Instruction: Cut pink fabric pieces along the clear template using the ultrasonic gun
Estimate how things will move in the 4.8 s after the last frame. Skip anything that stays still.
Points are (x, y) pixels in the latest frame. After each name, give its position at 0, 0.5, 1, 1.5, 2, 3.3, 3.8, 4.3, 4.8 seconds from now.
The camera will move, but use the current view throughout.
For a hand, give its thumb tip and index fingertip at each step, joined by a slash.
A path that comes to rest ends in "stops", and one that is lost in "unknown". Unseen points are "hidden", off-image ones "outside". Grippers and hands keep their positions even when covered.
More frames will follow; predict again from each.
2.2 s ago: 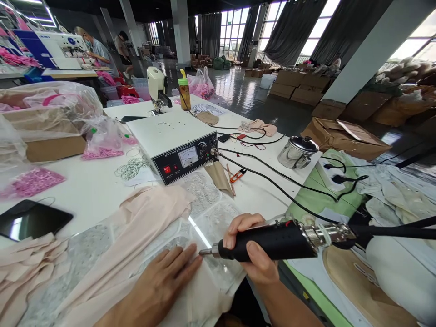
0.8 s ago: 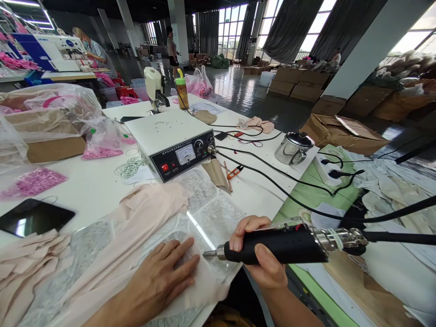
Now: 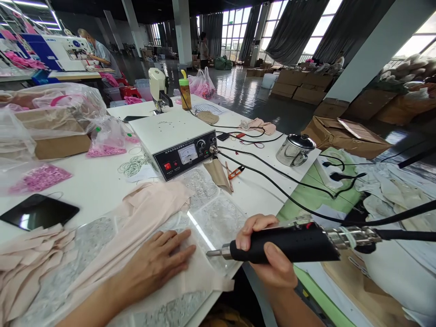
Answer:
black ultrasonic cutting gun: (292, 244) (298, 258) (301, 270) (258, 228) (253, 226) (270, 239) (305, 272) (294, 262) (282, 258)
sheer pale pink fabric piece: (129, 282) (130, 282) (127, 288) (116, 298) stops
left hand: (182, 260)/(194, 250) (186, 275)/(198, 257) (187, 279)/(200, 262) (190, 283)/(200, 265) (191, 286)/(201, 269) (193, 293)/(202, 269) (194, 295)/(207, 272) stops
right hand: (267, 244)/(257, 234) (274, 260)/(261, 246) (281, 273)/(265, 256) (233, 228)/(227, 216) (229, 226)/(224, 216) (244, 242)/(238, 234) (282, 278)/(266, 262) (271, 264)/(258, 250) (252, 258)/(245, 247)

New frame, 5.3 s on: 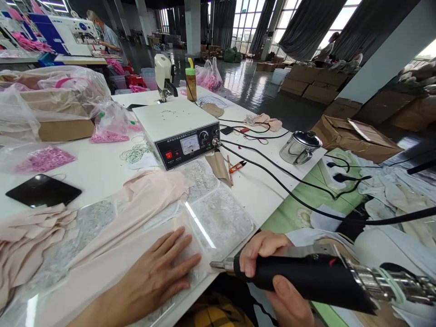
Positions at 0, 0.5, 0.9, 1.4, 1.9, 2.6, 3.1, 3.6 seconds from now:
black ultrasonic cutting gun: (310, 277) (309, 275) (314, 284) (306, 273) (287, 266) (285, 263) (309, 279) (315, 282)
sheer pale pink fabric piece: (117, 272) (120, 272) (119, 273) (109, 282) stops
left hand: (185, 277)/(200, 257) (186, 279)/(201, 259) (191, 283)/(204, 262) (198, 289)/(204, 266) (199, 288)/(205, 266) stops
right hand: (281, 279)/(266, 259) (273, 274)/(263, 255) (277, 284)/(266, 262) (278, 271)/(266, 256) (259, 264)/(250, 247) (250, 259)/(245, 249) (276, 272)/(264, 259) (278, 274)/(266, 258)

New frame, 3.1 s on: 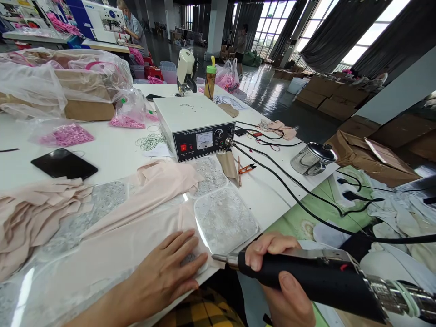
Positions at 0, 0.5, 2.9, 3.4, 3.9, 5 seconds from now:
black ultrasonic cutting gun: (320, 280) (327, 283) hidden hidden (324, 273) (273, 218)
sheer pale pink fabric piece: (119, 255) (119, 255) hidden outside outside hidden
sheer pale pink fabric piece: (143, 199) (143, 199) (143, 199) (140, 197) (111, 280) (106, 264)

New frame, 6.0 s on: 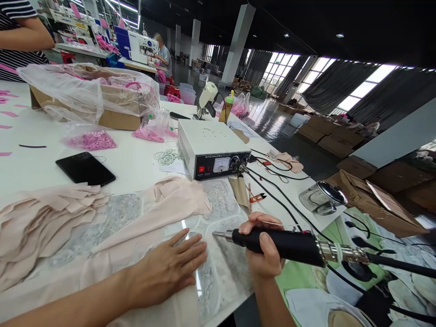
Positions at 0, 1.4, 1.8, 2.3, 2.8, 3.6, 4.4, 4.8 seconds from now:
black ultrasonic cutting gun: (287, 245) (299, 249) (297, 248) (294, 246) (291, 242) (288, 237) stops
left hand: (195, 276)/(208, 257) (193, 276)/(209, 261) (193, 275)/(209, 262) (193, 277)/(210, 262) (192, 278)/(208, 262) (190, 277)/(208, 264) (190, 281)/(208, 265) (184, 293)/(202, 272)
right hand: (264, 234)/(259, 222) (276, 240)/(269, 227) (274, 238)/(268, 226) (270, 236)/(263, 226) (264, 233)/(260, 228) (263, 229)/(257, 221) stops

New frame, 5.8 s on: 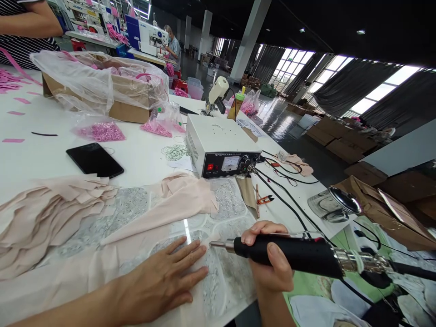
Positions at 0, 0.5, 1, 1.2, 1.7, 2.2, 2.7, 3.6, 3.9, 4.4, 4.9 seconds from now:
black ultrasonic cutting gun: (301, 254) (300, 258) (301, 253) (304, 255) (322, 269) (353, 296) (359, 299) (363, 322) outside outside outside
sheer pale pink fabric piece: (117, 272) (117, 272) (117, 272) (116, 278) (111, 284) (116, 275) (114, 266) (121, 273) (125, 274) (134, 280) (120, 296)
left hand: (186, 292)/(208, 271) (188, 292)/(209, 271) (188, 291)/(210, 272) (182, 321)/(201, 297) (176, 326)/(192, 304) (190, 290)/(208, 274) (178, 273)/(199, 270) (191, 280)/(208, 265) (194, 283)/(212, 264) (208, 302)/(223, 274) (203, 311)/(225, 275)
right hand: (270, 243)/(264, 235) (266, 247)/(259, 240) (272, 242)/(266, 233) (272, 241)/(266, 233) (288, 254)/(279, 242) (313, 282)/(298, 263) (318, 286)/(303, 265) (326, 313)/(309, 284) (332, 322)/(314, 291) outside/(324, 303) (329, 318)/(308, 289)

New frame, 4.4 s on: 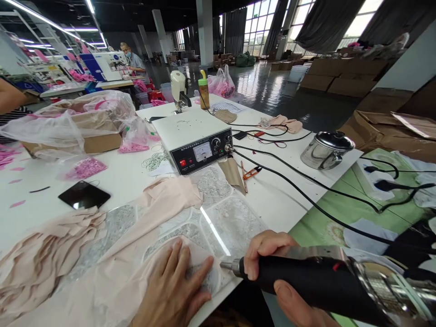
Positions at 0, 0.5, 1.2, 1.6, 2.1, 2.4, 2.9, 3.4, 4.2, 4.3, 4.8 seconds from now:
black ultrasonic cutting gun: (320, 283) (303, 272) (290, 274) (296, 268) (275, 257) (269, 255) (263, 253) (249, 244) (235, 237) (233, 237) (229, 235)
sheer pale pink fabric piece: (119, 286) (106, 302) (106, 293) (106, 293) (106, 293) (106, 293) (106, 293) (106, 293) (97, 298) (98, 299) (105, 298)
left hand: (204, 286)/(212, 258) (210, 294)/(215, 258) (211, 297)/(218, 261) (212, 293)/(217, 259) (217, 293)/(218, 259) (220, 297)/(217, 259) (211, 294)/(217, 261) (215, 296)/(216, 261) (221, 300)/(217, 261) (221, 299)/(217, 261) (215, 298)/(218, 262)
right hand: (280, 282)/(264, 259) (278, 271)/(263, 249) (272, 274)/(257, 254) (271, 271)/(257, 254) (252, 258)/(242, 242) (246, 256)/(235, 240) (238, 251)/(230, 241) (228, 244)/(221, 234) (213, 234)/(209, 227) stops

